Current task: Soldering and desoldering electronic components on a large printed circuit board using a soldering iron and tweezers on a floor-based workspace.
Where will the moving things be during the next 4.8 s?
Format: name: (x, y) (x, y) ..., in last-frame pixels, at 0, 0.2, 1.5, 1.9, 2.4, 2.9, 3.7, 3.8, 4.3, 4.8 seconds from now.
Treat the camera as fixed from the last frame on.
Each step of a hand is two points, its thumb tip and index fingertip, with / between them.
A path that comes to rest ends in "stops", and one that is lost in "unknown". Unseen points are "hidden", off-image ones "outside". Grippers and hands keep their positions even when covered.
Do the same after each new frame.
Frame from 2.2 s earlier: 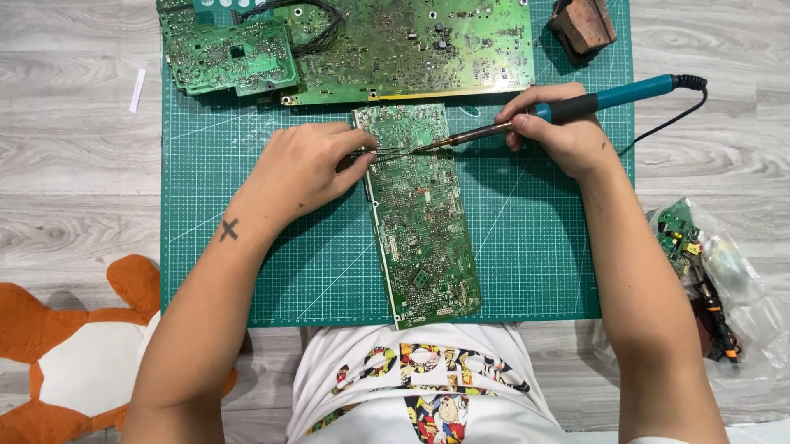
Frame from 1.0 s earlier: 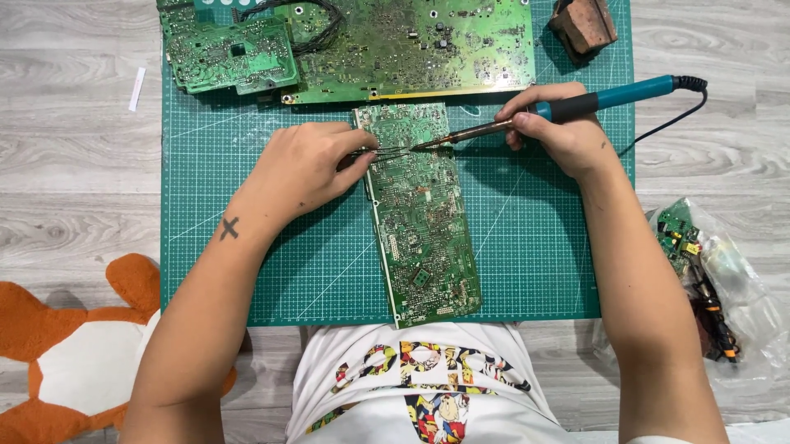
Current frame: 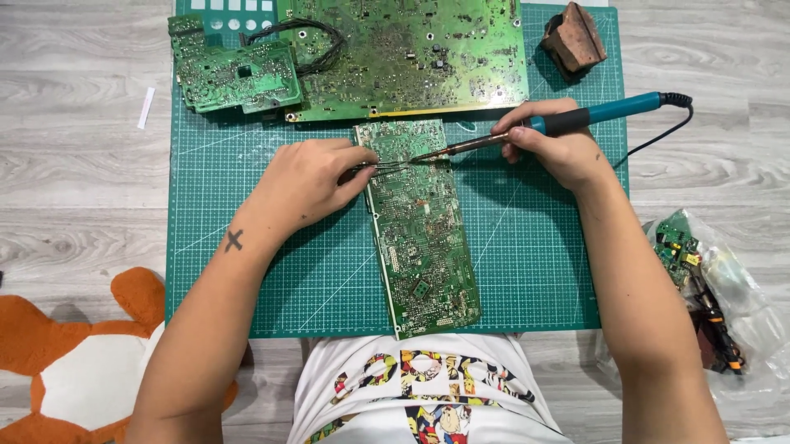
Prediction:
teal-handled soldering iron: (548, 125) (546, 125) (534, 136) (529, 138) stops
metal tweezers: (375, 165) (374, 158) (357, 161) (360, 162) (360, 164) (361, 165) (361, 167) (361, 166) (359, 166) (356, 159)
left hand: (366, 167)/(370, 161) (362, 160)/(365, 153) (348, 160)/(349, 157) (350, 162)/(354, 158) (352, 164)/(355, 159) (352, 166)/(355, 163) (351, 165)/(354, 164) (351, 165)/(354, 164) (346, 168)/(354, 160) (346, 163)/(350, 153)
right hand: (509, 130)/(497, 129) (507, 131)/(496, 126) (496, 142)/(488, 136) (491, 144)/(483, 140) (490, 145)/(481, 141) (489, 146)/(480, 140) (496, 141)/(485, 137) (495, 142)/(485, 138) (495, 149)/(483, 140) (494, 150)/(482, 140)

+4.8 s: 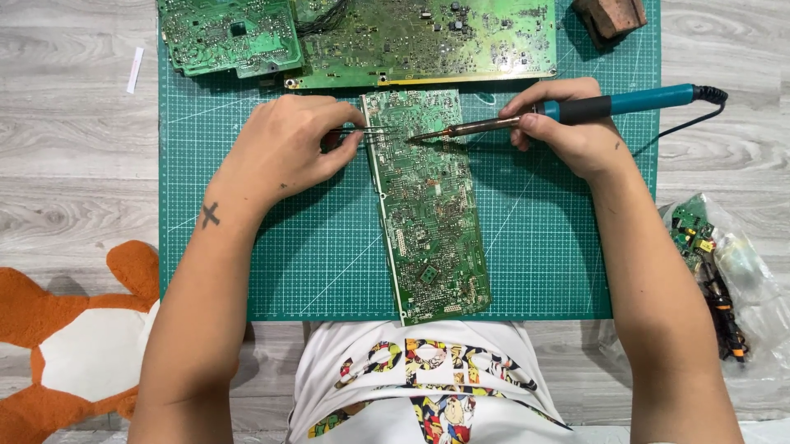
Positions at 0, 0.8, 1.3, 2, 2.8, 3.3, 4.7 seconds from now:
teal-handled soldering iron: (560, 112) (592, 98) (612, 92) (592, 100) (561, 123) (556, 122) (567, 114)
metal tweezers: (360, 130) (374, 128) (385, 133) (383, 122) (379, 112) (377, 111) (379, 153)
left hand: (349, 134)/(353, 123) (378, 128)/(382, 116) (388, 128)/(393, 118) (375, 127)/(373, 120) (369, 118)/(365, 106) (367, 119)/(363, 105) (367, 151)/(367, 148)
right hand: (519, 122)/(505, 111) (552, 99)/(540, 92) (574, 84)/(561, 81) (554, 105)/(540, 101) (528, 140)/(511, 135) (523, 141)/(504, 136) (528, 131)/(511, 123)

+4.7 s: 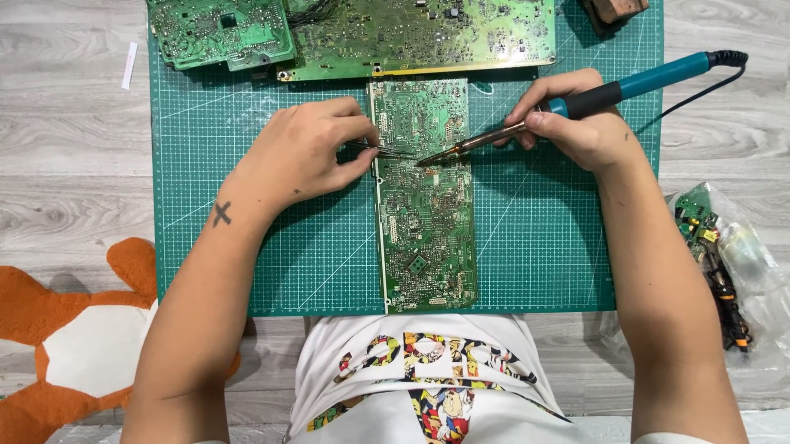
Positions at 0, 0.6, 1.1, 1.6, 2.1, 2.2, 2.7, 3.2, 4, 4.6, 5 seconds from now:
right hand: (529, 125)/(512, 118) (529, 127)/(514, 118) (530, 123)/(515, 118) (533, 118)/(523, 111) (533, 119)/(522, 111) (534, 118)/(522, 113) (533, 119)/(521, 112) (533, 117)/(523, 111) (536, 117)/(523, 111) (534, 111)/(521, 100) (533, 114)/(518, 102)

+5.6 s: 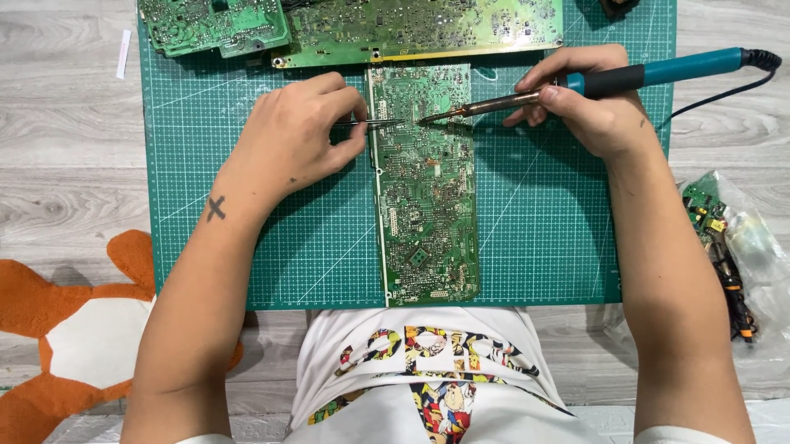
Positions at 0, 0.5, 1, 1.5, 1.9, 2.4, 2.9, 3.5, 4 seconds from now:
teal-handled soldering iron: (584, 85) (583, 85) (576, 90) (575, 90) (575, 89) (574, 90) stops

